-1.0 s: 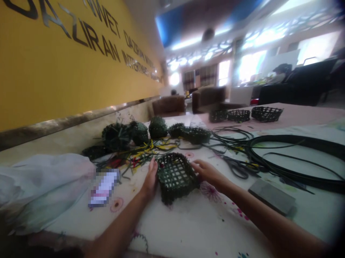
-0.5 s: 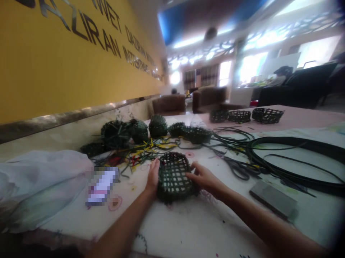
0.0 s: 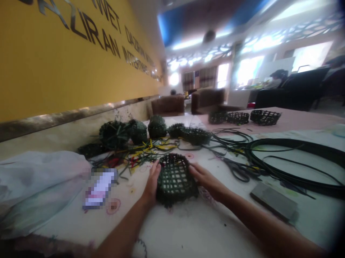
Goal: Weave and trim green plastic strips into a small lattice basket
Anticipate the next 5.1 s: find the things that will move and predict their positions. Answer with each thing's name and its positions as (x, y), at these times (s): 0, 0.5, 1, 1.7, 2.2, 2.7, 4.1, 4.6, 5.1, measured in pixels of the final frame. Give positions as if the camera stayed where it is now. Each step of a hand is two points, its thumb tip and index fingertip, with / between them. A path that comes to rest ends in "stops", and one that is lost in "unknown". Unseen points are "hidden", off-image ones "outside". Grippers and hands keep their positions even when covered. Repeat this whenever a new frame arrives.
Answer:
green lattice basket: (176, 179) (173, 174) (175, 181) (175, 184) (176, 188) (177, 190) (184, 167) (182, 163) (182, 163)
left hand: (158, 165)/(160, 160) (158, 165)/(150, 153) (160, 168)/(152, 153) (155, 166)/(152, 155) (151, 166)/(152, 165) (151, 168)/(152, 169) (159, 163)/(155, 161) (159, 167)/(157, 165) (158, 166)/(157, 166)
right hand: (189, 164)/(186, 165) (187, 172)/(188, 165) (189, 170)/(189, 154) (189, 171)/(186, 155) (188, 174)/(185, 157) (190, 174)/(186, 160) (200, 159)/(197, 156) (222, 150)/(221, 146) (255, 142)/(255, 140)

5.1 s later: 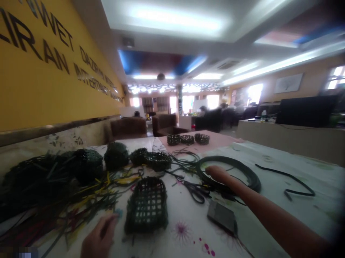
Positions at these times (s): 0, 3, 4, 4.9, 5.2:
green lattice basket: (148, 204) (148, 204) (146, 211) (133, 204) (140, 205)
long green plastic strip: hidden (167, 175) (196, 221) stops
left hand: (117, 219)/(116, 217) (122, 219)/(122, 213) (139, 241)/(138, 241) (132, 234)/(133, 237) (137, 239)/(139, 246)
right hand: (202, 165)/(202, 163) (185, 178)/(180, 163) unknown

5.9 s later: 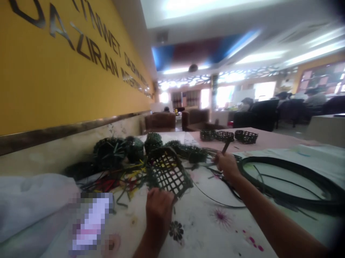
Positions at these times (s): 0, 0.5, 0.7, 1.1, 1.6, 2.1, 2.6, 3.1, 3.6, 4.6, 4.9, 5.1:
green lattice basket: (168, 173) (178, 179) (184, 190) (176, 203) (188, 218) (197, 219) (192, 226) (193, 207) (190, 184) (180, 187) (189, 183) (190, 183)
long green plastic strip: (237, 207) (257, 218) stops
left hand: (170, 196)/(175, 198) (186, 205)/(185, 210) (179, 203)/(175, 187) (158, 185)/(152, 173) (167, 193)/(166, 180) (177, 191)/(180, 179) (171, 187)/(174, 183) (164, 178)/(168, 174) (178, 186)/(171, 175) (173, 185)/(162, 178) (181, 191)/(174, 177) (186, 195)/(175, 177)
right hand: (216, 153)/(211, 157) (188, 177)/(183, 172) (193, 184)/(190, 177) (188, 196)/(186, 178) (196, 191)/(191, 173) (214, 189)/(203, 176) (206, 191)/(195, 183) (211, 188)/(204, 188) (211, 184)/(204, 178) (205, 189)/(199, 184) (212, 183)/(207, 185) (211, 184)/(207, 185)

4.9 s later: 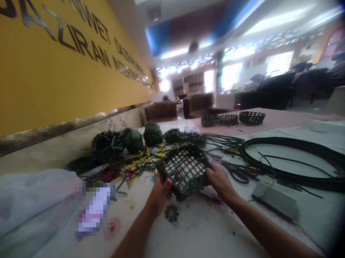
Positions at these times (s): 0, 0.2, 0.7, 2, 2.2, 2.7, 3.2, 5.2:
green lattice basket: (184, 170) (185, 170) (171, 173) (180, 185) (181, 185) (182, 186) (180, 185) (182, 177)
left hand: (171, 178)/(168, 164) (176, 182)/(168, 164) (163, 170)/(153, 166) (170, 177)/(165, 169) (172, 177)/(165, 169) (174, 178)/(165, 169) (173, 178)/(166, 169) (158, 168)/(171, 167)
right hand: (208, 168)/(204, 170) (207, 169)/(203, 170) (191, 172)/(191, 176) (196, 176)/(188, 172) (193, 178)/(188, 173) (188, 176)/(189, 174) (193, 177)/(188, 173) (191, 168)/(191, 166)

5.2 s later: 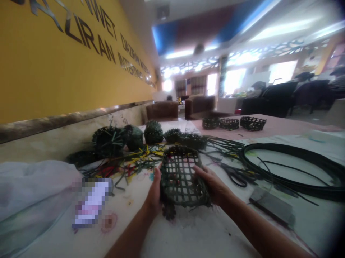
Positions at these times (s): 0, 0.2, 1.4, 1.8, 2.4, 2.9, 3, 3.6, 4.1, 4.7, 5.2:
green lattice basket: (182, 176) (181, 175) (179, 182) (184, 190) (180, 185) (178, 197) (178, 197) (179, 209) (184, 217) (184, 213) (169, 197)
left hand: (159, 166)/(171, 166) (156, 165)/(171, 166) (159, 165)/(175, 171) (170, 171)/(170, 167) (163, 167)/(161, 161) (159, 167)/(160, 161) (159, 168)/(161, 161) (163, 176)/(164, 165) (167, 182)/(171, 170) (167, 179)/(170, 172) (155, 173)/(158, 166)
right hand: (192, 167)/(191, 166) (196, 163)/(192, 166) (198, 163)/(186, 169) (187, 171)/(188, 169) (194, 165)/(185, 163) (189, 170)/(188, 157) (187, 176)/(183, 161) (186, 178)/(182, 169) (188, 180)/(180, 176) (188, 174)/(182, 173) (178, 221)/(182, 223)

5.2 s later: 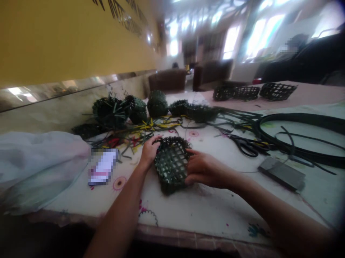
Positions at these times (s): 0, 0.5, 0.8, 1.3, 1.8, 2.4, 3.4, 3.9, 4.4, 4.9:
green lattice basket: (174, 164) (175, 164) (176, 164) (175, 164) (173, 164) (178, 165) (171, 155) (181, 149) (189, 150) (188, 149)
left hand: (160, 143)/(163, 137) (159, 144)/(163, 138) (159, 145)/(163, 138) (159, 144)/(163, 138) (159, 145)/(164, 138) (159, 146)/(164, 139) (150, 139)/(151, 134) (156, 137)/(159, 137) (167, 138)/(169, 134) (168, 139)/(162, 131)
right hand: (183, 184)/(187, 185) (181, 172)/(193, 177) (180, 170)/(188, 174) (180, 171)/(188, 174) (174, 170)/(180, 177) (166, 160)/(171, 165) (191, 141)/(189, 140) (204, 134)/(201, 130) (209, 133)/(202, 132) (202, 139)/(202, 130)

